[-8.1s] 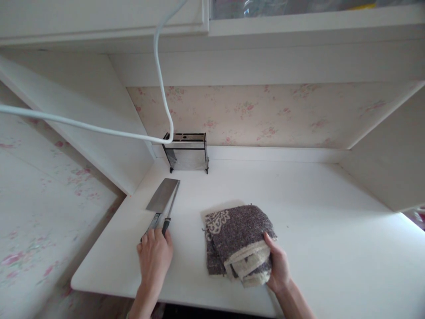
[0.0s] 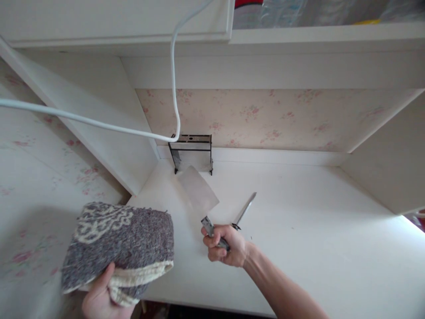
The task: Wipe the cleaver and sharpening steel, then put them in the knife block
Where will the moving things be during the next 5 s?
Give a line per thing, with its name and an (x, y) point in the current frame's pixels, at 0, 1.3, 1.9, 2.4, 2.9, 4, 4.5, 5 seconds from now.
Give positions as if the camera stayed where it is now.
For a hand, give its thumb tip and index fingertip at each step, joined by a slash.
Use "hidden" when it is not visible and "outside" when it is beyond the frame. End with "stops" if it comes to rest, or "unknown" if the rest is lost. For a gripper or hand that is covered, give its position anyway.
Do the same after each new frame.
steel cleaver with gray handle: (201, 197) (226, 220) (222, 222) (220, 208) (228, 242) (230, 250) (251, 233) (223, 211)
gray-purple patterned towel: (120, 248) hidden hidden (218, 235) (209, 224) (193, 218) (162, 207) (219, 235)
right hand: (215, 245)/(207, 233) (228, 253)/(224, 270) (225, 261)/(223, 273) (220, 274)/(225, 280) (220, 285)/(225, 289) (242, 296)/(251, 303) (266, 285)/(268, 295) (222, 274)/(229, 285)

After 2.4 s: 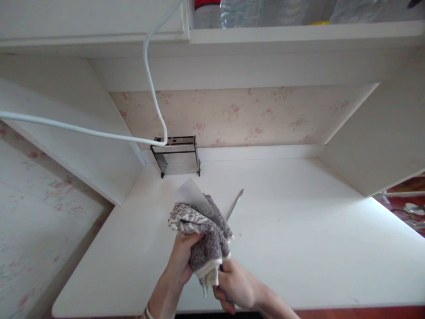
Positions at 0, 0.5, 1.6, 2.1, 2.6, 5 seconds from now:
steel cleaver with gray handle: (205, 209) (214, 243) (217, 250) (236, 231) (208, 211) hidden
gray-purple patterned towel: (203, 237) (193, 226) (177, 223) (145, 215) (204, 237) hidden
left hand: (206, 233)/(203, 227) (192, 219)/(190, 216) (181, 219)/(175, 211) (144, 214)/(145, 211) (203, 238)/(199, 235) unknown
right hand: (205, 277)/(211, 282) (206, 288)/(212, 291) (228, 295)/(238, 300) (250, 281)/(254, 290) (207, 276)/(216, 286) unknown

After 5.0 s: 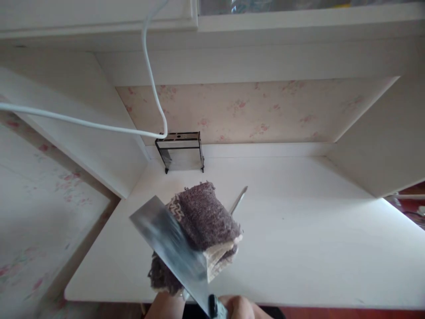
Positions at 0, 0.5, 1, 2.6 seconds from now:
steel cleaver with gray handle: hidden (210, 204) (215, 201) (226, 251)
gray-purple patterned towel: hidden (200, 227) (209, 233) (183, 216)

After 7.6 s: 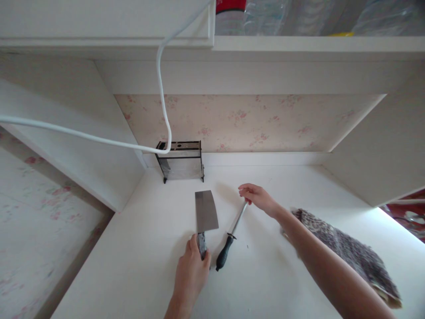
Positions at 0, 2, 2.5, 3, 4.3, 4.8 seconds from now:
steel cleaver with gray handle: (205, 217) hidden (218, 192) hidden (231, 153) (229, 154)
metal knife block with black frame: (181, 161) (208, 179) (209, 182) stops
right hand: (241, 192)/(239, 191) (231, 185)/(229, 156) (255, 217)/(253, 213) (255, 229)/(252, 227) (252, 234)/(248, 233) (252, 234)/(248, 234)

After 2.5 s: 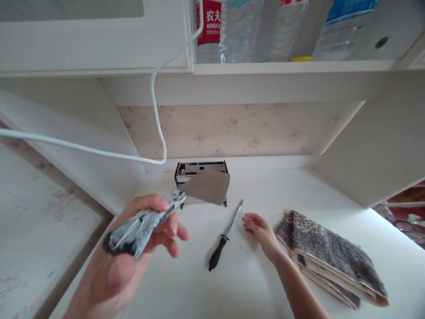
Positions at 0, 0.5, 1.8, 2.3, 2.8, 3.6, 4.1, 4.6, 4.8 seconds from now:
steel cleaver with gray handle: (198, 189) hidden (214, 157) (215, 157) (203, 160) (203, 166) stops
black-handled sharpening steel: (226, 235) (226, 235) (226, 235) (226, 235) (226, 235) (227, 234) (227, 229) (267, 161) (266, 131)
right hand: (246, 218)/(245, 215) (246, 230)/(244, 228) (243, 235)/(240, 234) (243, 235)/(240, 235) (243, 235)/(240, 235) (226, 257)/(216, 243) (219, 250)/(214, 251) (278, 152)/(282, 141) (290, 115)/(297, 104)

